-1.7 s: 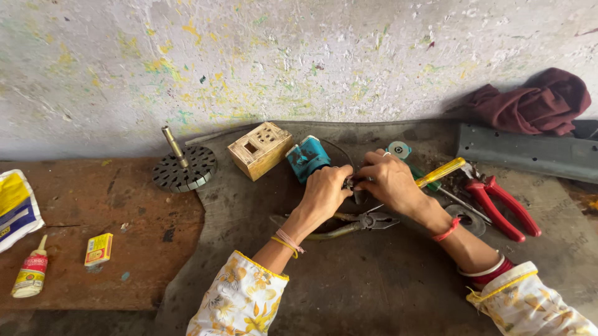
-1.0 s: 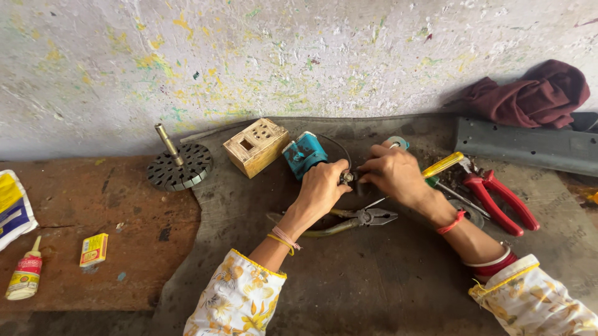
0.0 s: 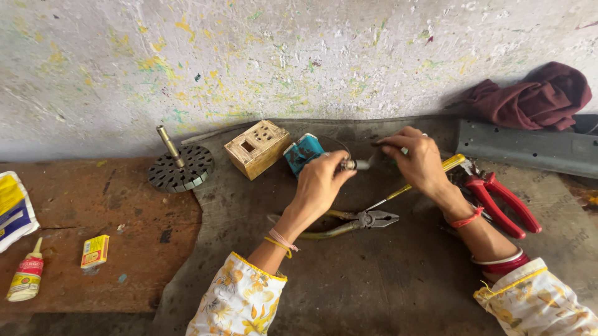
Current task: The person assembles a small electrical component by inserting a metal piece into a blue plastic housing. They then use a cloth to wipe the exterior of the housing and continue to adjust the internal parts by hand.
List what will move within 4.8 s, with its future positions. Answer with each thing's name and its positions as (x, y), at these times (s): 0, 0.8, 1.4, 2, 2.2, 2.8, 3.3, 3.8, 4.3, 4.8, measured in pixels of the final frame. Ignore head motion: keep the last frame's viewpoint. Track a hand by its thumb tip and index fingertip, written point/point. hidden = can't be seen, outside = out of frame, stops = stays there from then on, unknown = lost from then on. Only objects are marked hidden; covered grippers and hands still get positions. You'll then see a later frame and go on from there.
small grey cylindrical rotor with cream impeller: (354, 165) (347, 163) (352, 156) (356, 158) (356, 153) (352, 153) (355, 156) (354, 157) (352, 155) (351, 153)
left hand: (353, 171)/(345, 157) (349, 163)/(344, 153) (350, 167)/(346, 145) (347, 159)/(349, 149) (352, 166)/(345, 141) (342, 160)/(336, 134) (342, 161)/(338, 138) (340, 159)/(338, 137) stops
right hand: (387, 149)/(383, 141) (355, 180)/(354, 160) (365, 160)/(361, 146) (367, 164)/(364, 149) (369, 160)/(369, 145) (369, 154)/(363, 150) (364, 166)/(366, 152) (370, 152)/(358, 153) (362, 167)/(363, 154) (361, 164)/(359, 156)

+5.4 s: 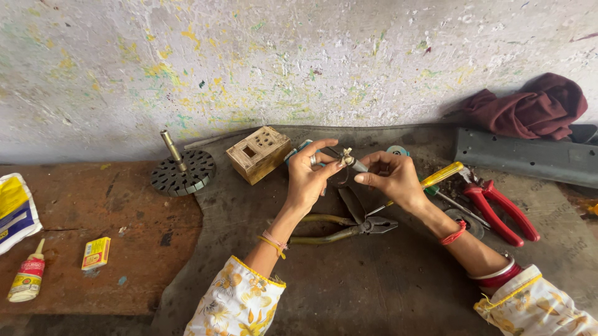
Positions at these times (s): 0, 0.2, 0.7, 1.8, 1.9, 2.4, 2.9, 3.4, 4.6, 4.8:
small grey cylindrical rotor with cream impeller: (353, 162) (352, 161) (358, 151) (350, 161) (349, 164) (346, 165) (351, 165) (355, 161) stops
left hand: (341, 163)/(338, 143) (340, 162)/(336, 142) (347, 163)/(330, 138) (340, 159)/(347, 148) (337, 156)/(348, 148) (336, 150)/(337, 166) (341, 156)/(344, 160) (348, 164)/(350, 154) (326, 149)/(337, 173) (351, 168)/(344, 172)
right hand: (360, 176)/(359, 166) (365, 165)/(360, 172) (368, 163)/(358, 157) (363, 165)/(353, 183) (366, 162)/(347, 184) (355, 179)/(354, 187) (367, 164)/(357, 187) (368, 164)/(368, 184) (362, 169)/(357, 160) (361, 167)/(357, 159)

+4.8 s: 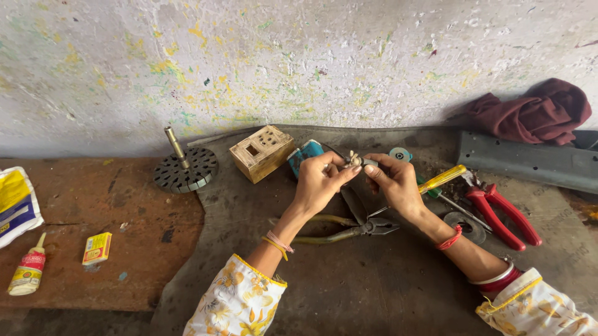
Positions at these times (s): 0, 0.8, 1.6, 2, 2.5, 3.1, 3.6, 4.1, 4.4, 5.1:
left hand: (355, 168)/(348, 172) (357, 166)/(348, 176) (354, 165)/(347, 165) (355, 170)/(351, 153) (362, 179)/(354, 146) (359, 177)/(360, 157) (351, 168)/(345, 155) (350, 173)/(346, 161) stops
right hand: (365, 167)/(362, 159) (366, 173)/(369, 157) (366, 173)/(368, 158) (369, 164)/(369, 155) (376, 159)/(367, 165) (377, 160)/(366, 182) (372, 161)/(361, 158) (366, 169)/(367, 164) (369, 166)/(368, 162) (361, 175)/(360, 161)

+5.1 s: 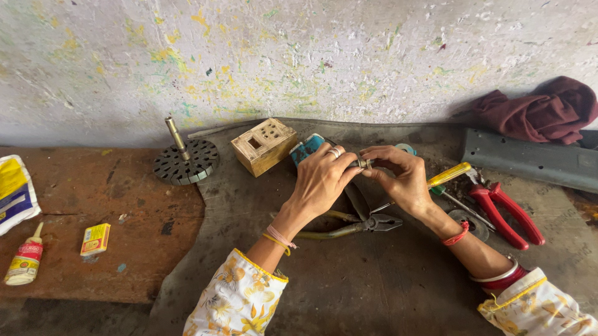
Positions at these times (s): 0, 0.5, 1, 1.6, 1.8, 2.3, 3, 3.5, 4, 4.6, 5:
small grey cylindrical rotor with cream impeller: (361, 163) (361, 161) (349, 150) (354, 152) (355, 150) (356, 153) (357, 154) (359, 156) (363, 158) (369, 164) (367, 160)
left hand: (359, 170)/(353, 159) (353, 168)/(351, 153) (343, 157)/(340, 145) (349, 159)/(346, 146) (349, 157)/(345, 145) (350, 159)/(348, 148) (349, 161)/(348, 149) (352, 162)/(350, 151) (354, 165)/(354, 154) (360, 171)/(360, 159) (357, 166)/(355, 156)
right hand: (366, 172)/(365, 157) (367, 169)/(369, 151) (371, 173)/(381, 173) (372, 172)/(374, 147) (374, 171)/(373, 155) (375, 172)/(372, 157) (379, 166)/(380, 149) (379, 167)/(375, 151) (374, 164)/(376, 147) (384, 154)/(378, 157) (372, 168)/(377, 150)

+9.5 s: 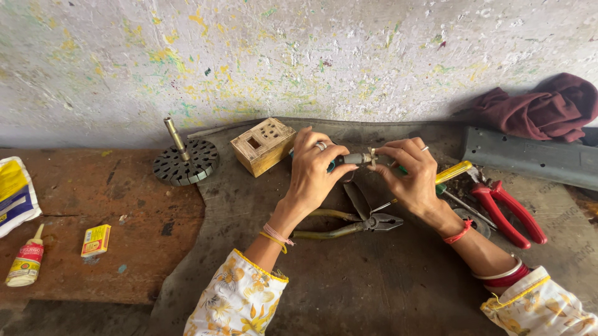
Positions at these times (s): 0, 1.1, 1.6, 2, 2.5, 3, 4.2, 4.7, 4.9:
left hand: (353, 167)/(344, 153) (354, 167)/(346, 154) (356, 166)/(346, 152) (352, 169)/(346, 152) (353, 162)/(344, 147) (353, 162)/(346, 146) (306, 131)/(314, 120) (316, 177)/(319, 134) (303, 175)/(320, 134)
right hand: (372, 166)/(378, 149) (380, 158)/(380, 154) (371, 171)/(376, 143) (371, 171)/(376, 143) (368, 184)/(385, 139) (373, 171)/(377, 158) (367, 171)/(370, 157) (372, 168)/(377, 158) (365, 172)/(373, 162)

